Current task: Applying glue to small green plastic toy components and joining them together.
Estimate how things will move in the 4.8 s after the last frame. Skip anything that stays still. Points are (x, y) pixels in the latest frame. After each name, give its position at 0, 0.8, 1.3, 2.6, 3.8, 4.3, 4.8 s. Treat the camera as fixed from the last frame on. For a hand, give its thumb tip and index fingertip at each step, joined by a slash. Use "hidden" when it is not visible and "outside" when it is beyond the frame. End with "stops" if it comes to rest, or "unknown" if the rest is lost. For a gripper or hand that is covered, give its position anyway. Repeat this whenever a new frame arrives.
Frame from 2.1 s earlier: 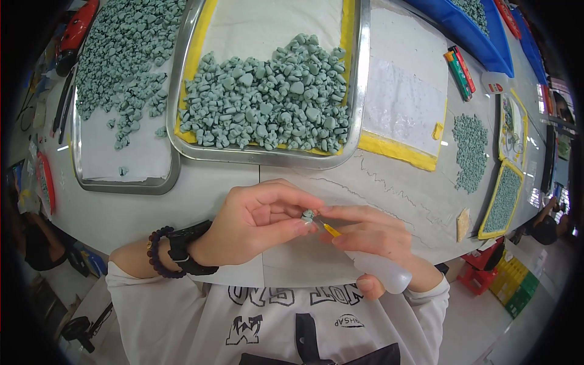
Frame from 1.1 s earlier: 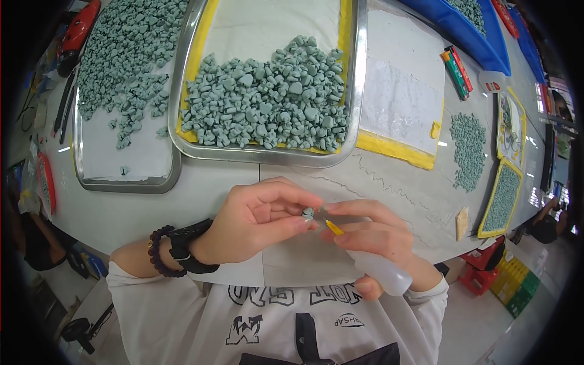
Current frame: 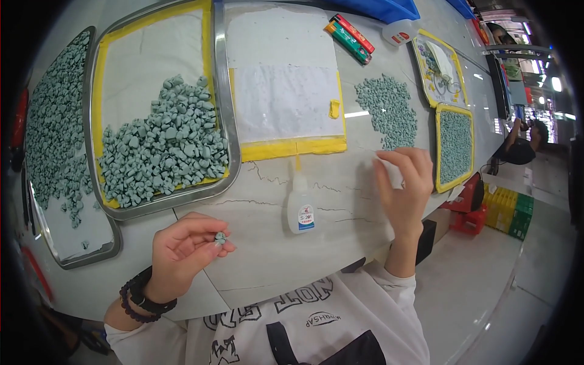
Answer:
tiny green plastic part: hidden (378, 151) hidden (244, 233) (232, 241) (233, 241) hidden
right hand: (378, 169)/(379, 159) (386, 160)/(387, 156) (249, 250)/(233, 246) (262, 233)/(250, 228) (249, 243)/(239, 241) (250, 240)/(239, 236) (251, 237)/(239, 234)

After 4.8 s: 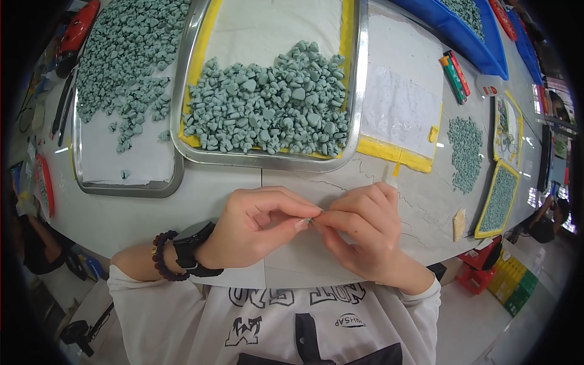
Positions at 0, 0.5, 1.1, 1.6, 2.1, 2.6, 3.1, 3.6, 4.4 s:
glue bottle with yellow nozzle: (391, 181) (391, 181) (391, 181) (391, 181) (391, 181) (377, 215) (382, 279) (382, 263) (374, 263)
green plastic toy body: hidden hidden hidden hidden hidden (305, 257) (311, 212) (310, 217) (308, 217)
left hand: (297, 228)/(313, 214) (295, 228)/(314, 214) (294, 223)/(312, 215) (147, 146)/(158, 126) (285, 32)/(288, 24) (295, 268)/(314, 263) (299, 224)/(318, 201) (302, 231)/(319, 206) (301, 231)/(316, 208)

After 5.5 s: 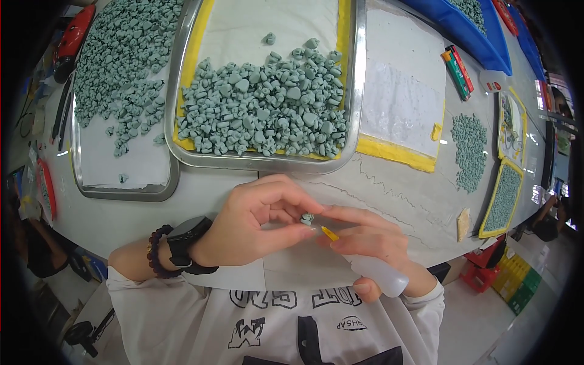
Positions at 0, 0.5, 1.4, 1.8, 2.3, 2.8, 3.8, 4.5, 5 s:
glue bottle with yellow nozzle: (376, 271) (377, 219) (392, 195) stops
green plastic toy body: (308, 219) (295, 217) (301, 216) (313, 211) (312, 218) (313, 226) hidden hidden (318, 215)
left hand: (303, 235)/(315, 210) (293, 231)/(305, 207) (292, 228)/(310, 206) (296, 228)/(320, 197) (302, 230)/(321, 207) (300, 231)/(316, 218) (301, 234)/(315, 227) (295, 230)/(313, 223) (302, 226)/(323, 204)
right hand: (355, 288)/(338, 245) (377, 206)/(378, 185) (449, 209)/(455, 209) (331, 233)/(331, 228) (328, 230)/(327, 223) (327, 233)/(327, 225) (325, 234)/(328, 228) (325, 229)/(325, 221) (480, 278)/(483, 243)

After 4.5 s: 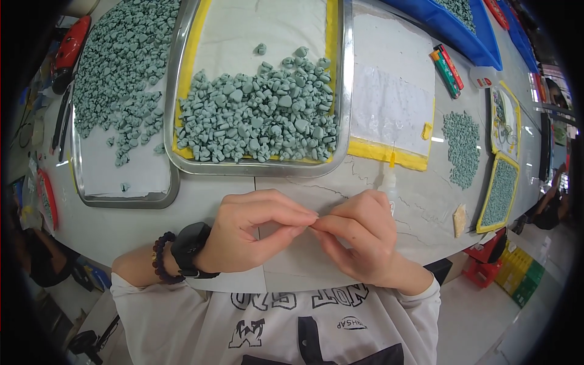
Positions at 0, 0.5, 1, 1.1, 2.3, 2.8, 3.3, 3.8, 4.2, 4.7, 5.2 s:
glue bottle with yellow nozzle: (389, 185) (389, 185) (389, 185) (389, 185) (389, 185) (389, 185) (389, 185) (391, 276) (391, 271) (378, 280) (375, 281)
green plastic toy body: hidden (313, 216) (283, 240) (264, 242) (113, 147) hidden hidden hidden hidden hidden hidden
green plastic toy body: (260, 49) (260, 49) (260, 49) (260, 49) (260, 49) (278, 105) (295, 164) (310, 213) (312, 215) (314, 221) (314, 221)
left hand: (292, 232)/(309, 224) (298, 227)/(318, 206) (275, 245)/(290, 234) (253, 245)/(263, 230) (116, 144)/(112, 133) (253, 54)/(264, 45) (307, 269)/(327, 254) (303, 226)/(315, 210) (304, 228)/(319, 203) (304, 236)/(318, 210) (303, 236)/(318, 213)
right hand: (321, 229)/(320, 221) (472, 270)/(473, 235) unknown

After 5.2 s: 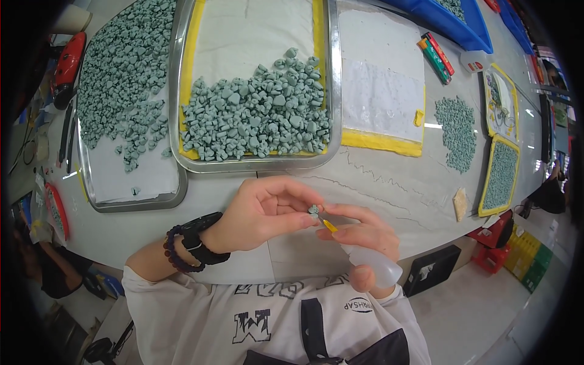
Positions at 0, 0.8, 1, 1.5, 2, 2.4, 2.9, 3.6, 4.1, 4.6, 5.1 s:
glue bottle with yellow nozzle: (370, 261) (380, 251) (354, 202) (358, 183) stops
green plastic toy body: (315, 211) (306, 208) (300, 207) (306, 207) (311, 207) (314, 210) (314, 212) (313, 212) (315, 211) (314, 211) (308, 210)
tiny green plastic part: hidden hidden hidden (447, 154) (320, 219) (318, 214) (317, 213) (316, 213) hidden hidden hidden
left hand: (305, 224)/(318, 202) (303, 222)/(313, 201) (294, 216)/(304, 196) unknown
right hand: (359, 281)/(338, 232) (342, 247)/(352, 213) (361, 194)/(360, 178) (453, 162)/(456, 156) (328, 228)/(332, 223) (324, 221)/(331, 215) (322, 220)/(326, 215) (323, 219)/(326, 214) (325, 221)/(327, 213) (329, 218)/(326, 214) (325, 222)/(321, 214)

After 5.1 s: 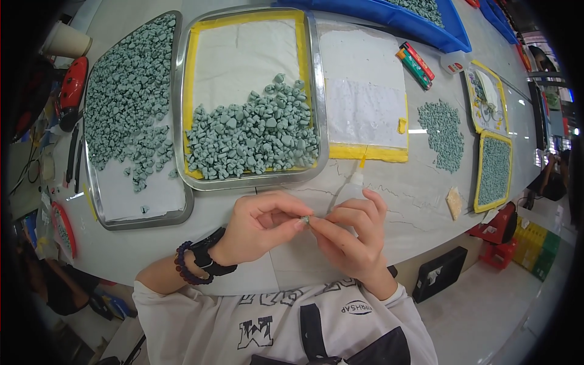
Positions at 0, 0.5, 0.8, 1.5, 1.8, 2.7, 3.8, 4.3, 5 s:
glue bottle with yellow nozzle: (349, 190) (349, 190) (349, 190) (349, 190) (349, 190) (392, 274) (356, 272) stops
green plastic toy body: (305, 220) (307, 222) (308, 224) hidden hidden (151, 202) stops
left hand: (297, 226)/(308, 213) (298, 230)/(309, 214) (299, 230)/(310, 220) (198, 160)/(202, 138) (276, 69)/(276, 61) (295, 225)/(310, 211) (294, 233)/(307, 217) stops
right hand: (321, 230)/(316, 222) (318, 230)/(320, 221) (320, 230)/(320, 224) (378, 227)/(381, 219) (392, 233)/(396, 227) (365, 301)/(389, 248) (350, 297)/(327, 245) (348, 292)/(329, 247) (345, 292)/(331, 247)

